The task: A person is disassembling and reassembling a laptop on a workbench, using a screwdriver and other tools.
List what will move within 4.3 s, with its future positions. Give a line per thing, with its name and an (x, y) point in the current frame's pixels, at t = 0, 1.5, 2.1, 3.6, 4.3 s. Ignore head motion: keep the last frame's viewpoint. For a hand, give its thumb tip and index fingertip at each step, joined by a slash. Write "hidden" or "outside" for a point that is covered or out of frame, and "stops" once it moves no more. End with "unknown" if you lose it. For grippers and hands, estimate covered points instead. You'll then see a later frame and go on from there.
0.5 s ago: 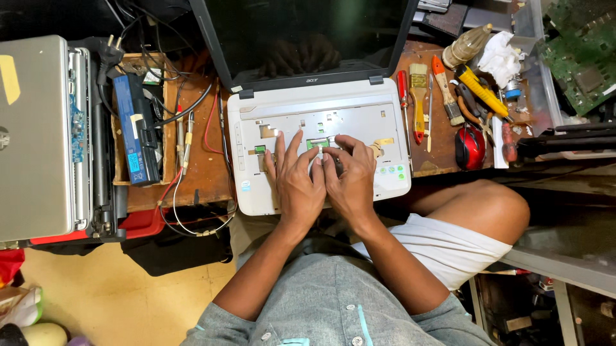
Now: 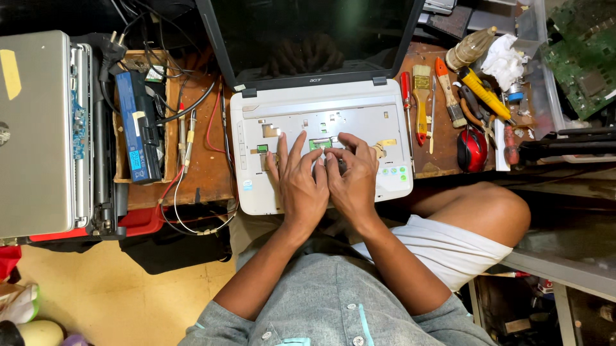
left hand: (320, 162)/(321, 153) (315, 164)/(320, 154) (312, 165)/(318, 157) (252, 139)/(234, 122) (229, 129)/(221, 114)
right hand: (330, 157)/(326, 153) (333, 158)/(329, 155) (333, 159)/(332, 151) (403, 143)/(409, 128) (384, 134)/(395, 115)

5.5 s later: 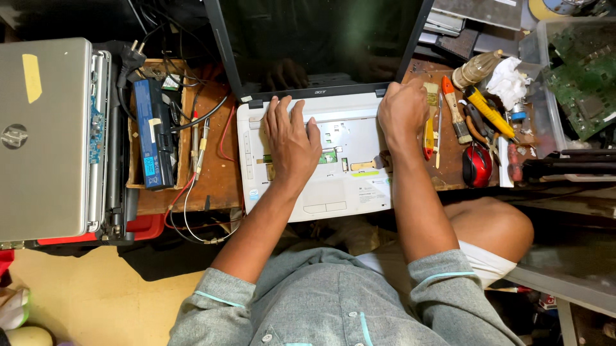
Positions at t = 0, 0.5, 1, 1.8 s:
right hand: (401, 87)/(406, 92) (404, 82)/(403, 91) (414, 69)/(403, 94) (428, 58)/(408, 88)

